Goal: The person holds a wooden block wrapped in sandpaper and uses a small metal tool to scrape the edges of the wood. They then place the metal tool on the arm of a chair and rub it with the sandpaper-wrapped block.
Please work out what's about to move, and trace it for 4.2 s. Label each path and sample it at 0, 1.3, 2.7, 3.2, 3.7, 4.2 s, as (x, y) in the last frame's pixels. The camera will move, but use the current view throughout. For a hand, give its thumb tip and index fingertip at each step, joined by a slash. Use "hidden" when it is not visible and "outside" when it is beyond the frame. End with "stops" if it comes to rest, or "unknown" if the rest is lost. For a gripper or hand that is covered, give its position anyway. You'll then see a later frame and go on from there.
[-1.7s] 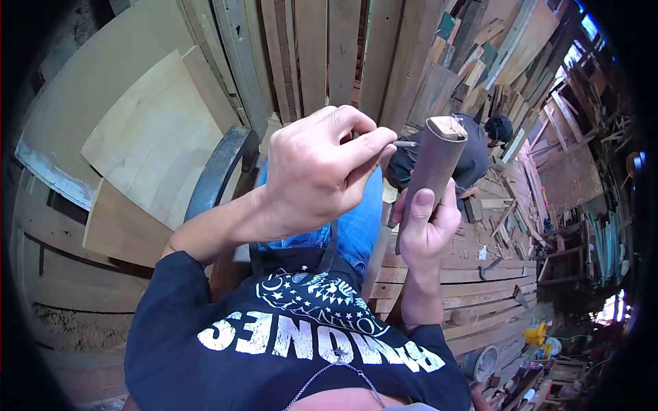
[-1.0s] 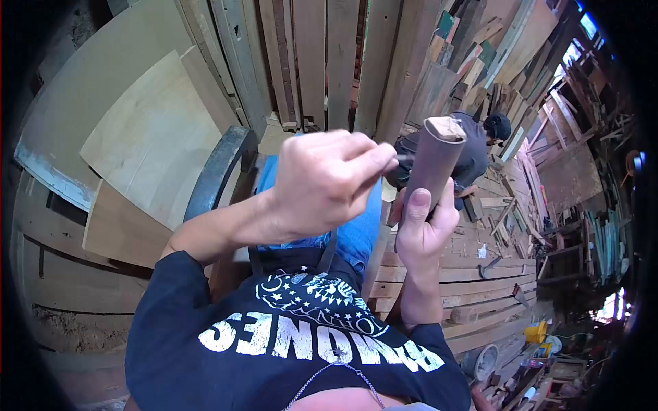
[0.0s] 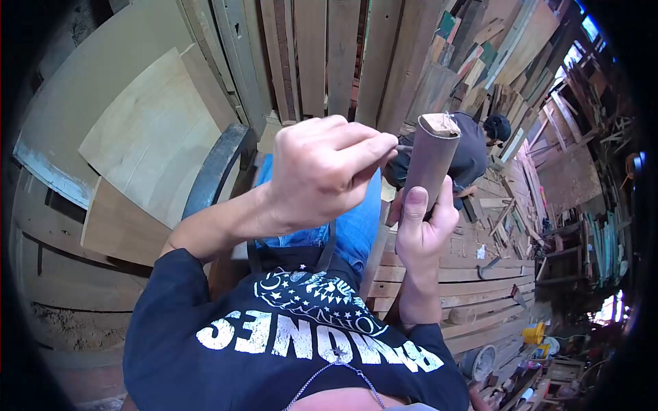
sandpaper-wrapped wooden block: (428, 172) (444, 180) (436, 176) (436, 173) (428, 168) (445, 189)
small pointed metal tool: (401, 148) (413, 172) (406, 160) (405, 156) (411, 166) (409, 166)
left hand: (377, 163)/(392, 144) (372, 183)/(401, 162) (386, 171)/(393, 155) (379, 157)/(392, 142) (380, 165)/(394, 153) (384, 172)/(398, 152)
right hand: (405, 187)/(412, 172) (429, 199)/(421, 178) (421, 194)/(417, 177) (420, 192)/(414, 177) (415, 182)/(408, 178) (434, 209)/(424, 191)

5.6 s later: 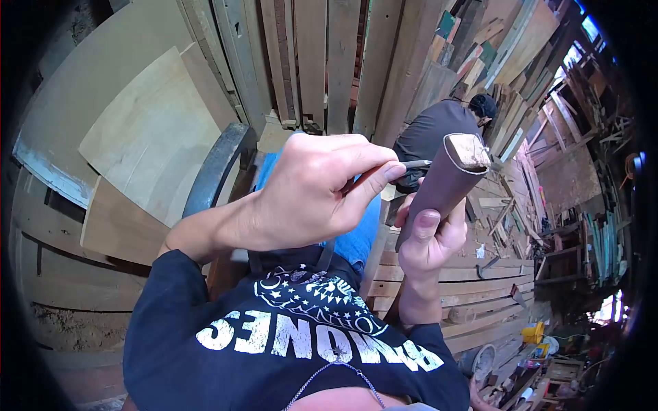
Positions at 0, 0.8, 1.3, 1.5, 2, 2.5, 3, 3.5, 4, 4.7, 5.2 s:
sandpaper-wrapped wooden block: (444, 189) (443, 184) (442, 183) (443, 184) (436, 178) (443, 182) (443, 178) (438, 172) (435, 173) (434, 169) (430, 171)
small pointed metal tool: (410, 164) (410, 165) (411, 170) (410, 170) (404, 156) (410, 168) (410, 168) (407, 159) (406, 155) (403, 150) (400, 149)
left hand: (389, 166)/(392, 162) (389, 170)/(395, 159) (387, 176)/(394, 163) (389, 177)/(396, 163) (383, 167)/(393, 152) (380, 177)/(399, 160) (378, 171)/(399, 154) (374, 164)/(396, 146) (373, 162)/(394, 144) (356, 158)/(389, 142) (353, 155)/(382, 143)
right hand: (424, 212)/(424, 187) (423, 207)/(422, 182) (424, 205)/(424, 180) (426, 207)/(424, 179) (413, 201)/(419, 181) (422, 203)/(424, 180) (416, 195)/(419, 178) (424, 193)/(417, 174) (414, 192)/(415, 179) (416, 185)/(416, 173) (420, 182)/(417, 175)

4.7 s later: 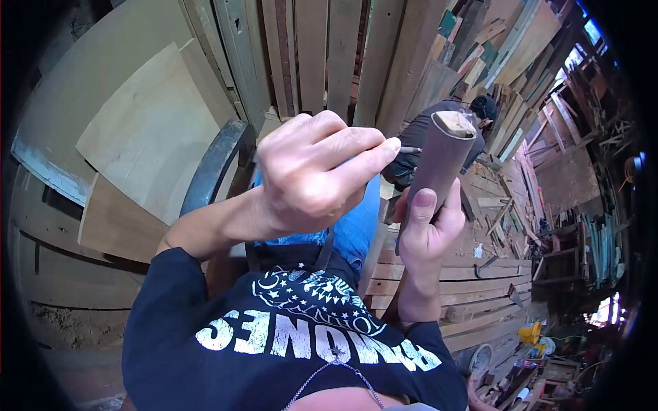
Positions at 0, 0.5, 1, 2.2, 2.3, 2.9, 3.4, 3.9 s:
sandpaper-wrapped wooden block: (436, 170) (432, 171) (452, 172) (477, 213) stops
small pointed metal tool: (405, 150) (402, 149) (413, 159) (421, 190) stops
left hand: (357, 157)/(392, 142) (355, 155)/(385, 143) (369, 151)/(389, 149) (395, 190)/(407, 175) (396, 191)/(407, 176) (397, 191)/(403, 178) (401, 193)/(397, 184) (399, 188)/(389, 190)
right hand: (418, 185)/(418, 173) (422, 183)/(419, 175) (454, 188)/(434, 167) (418, 212)/(439, 188) (419, 213)/(439, 189) unknown

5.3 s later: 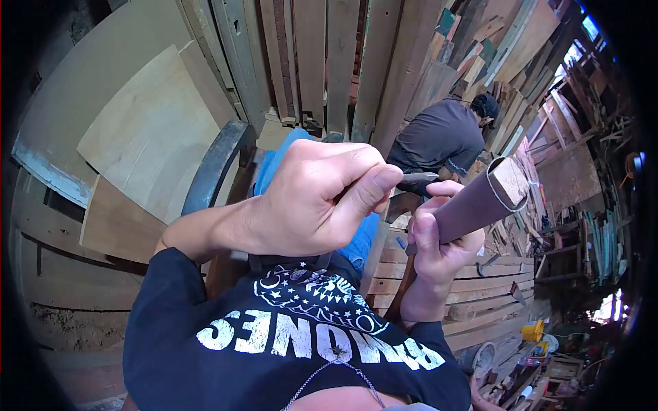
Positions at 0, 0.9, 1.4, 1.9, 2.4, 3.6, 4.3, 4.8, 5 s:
sandpaper-wrapped wooden block: (469, 209) (461, 205) (459, 202) (449, 199) (446, 196) (453, 196) (451, 193) (453, 191) (457, 186)
small pointed metal tool: (413, 178) (409, 175) (409, 177) (412, 168) (412, 171) (417, 191) (417, 192) (416, 184) (422, 208)
left hand: (396, 174)/(370, 197) (394, 167)/(357, 213) (396, 164)/(353, 222) (399, 169)/(375, 211) (394, 177)/(376, 201) (396, 188)/(384, 201) (394, 191)/(386, 197) (394, 189)/(383, 194) (399, 207)/(388, 209)
right hand: (408, 214)/(425, 193) (444, 245)/(427, 183) (479, 229)/(425, 182) (446, 235)/(427, 185) (438, 228)/(429, 182) (450, 229)/(431, 183) (447, 227)/(429, 183) (456, 225)/(432, 180) (461, 219)/(435, 177)

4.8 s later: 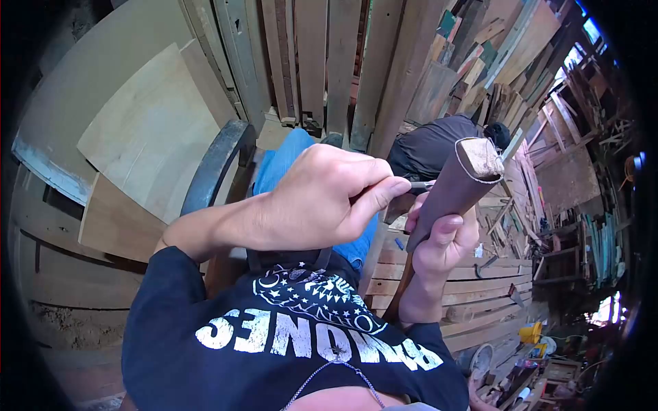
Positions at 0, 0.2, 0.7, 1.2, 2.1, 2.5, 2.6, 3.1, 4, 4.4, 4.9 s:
sandpaper-wrapped wooden block: (452, 192) (456, 187) (453, 190) (453, 188) (450, 191) (447, 188) (445, 186) (438, 177) (431, 167) (426, 161) (426, 157)
small pointed metal tool: (416, 185) (421, 209) (416, 185) (418, 187) (416, 179) (413, 176) (412, 174) (408, 170) (403, 159) (396, 147) (406, 174)
left hand: (394, 190)/(383, 195) (398, 208)/(387, 210) (390, 186)/(382, 189) (392, 186)/(384, 189) (388, 183)/(381, 182) (391, 182)/(383, 176) (391, 181)/(385, 175) (389, 178)/(389, 172) (383, 168)/(379, 162) (380, 159)/(372, 154) (386, 171)/(381, 166)
right hand: (455, 225)/(432, 181) (460, 220)/(434, 178) (461, 223)/(432, 181) (456, 217)/(428, 180) (451, 221)/(428, 182) (439, 213)/(433, 185) (421, 211)/(437, 179) (400, 196)/(437, 170) (393, 181)/(437, 158) (393, 178)/(440, 147) (396, 173)/(440, 143)

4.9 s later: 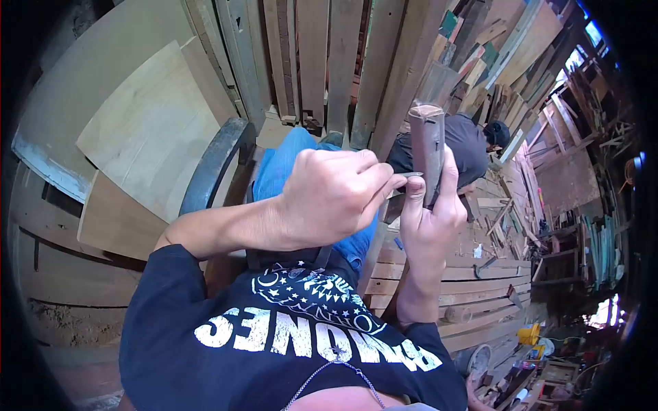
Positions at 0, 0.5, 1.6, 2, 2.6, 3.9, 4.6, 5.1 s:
sandpaper-wrapped wooden block: (428, 157) (432, 165) (409, 207) (420, 223) (424, 249) (425, 268) stops
small pointed metal tool: (408, 175) (401, 140) (420, 213) (433, 225) (481, 265) (435, 269) stops
left hand: (388, 171)/(383, 166) (383, 149)/(385, 137) (412, 219)/(406, 228) (421, 228)/(423, 234) (421, 261)/(429, 254) (419, 270)/(428, 258) stops
right hand: (398, 173)/(442, 143) (419, 182)/(457, 143) (437, 194)/(420, 182) (427, 219)/(421, 215) (483, 264)/(472, 256) (438, 273)/(440, 275) stops

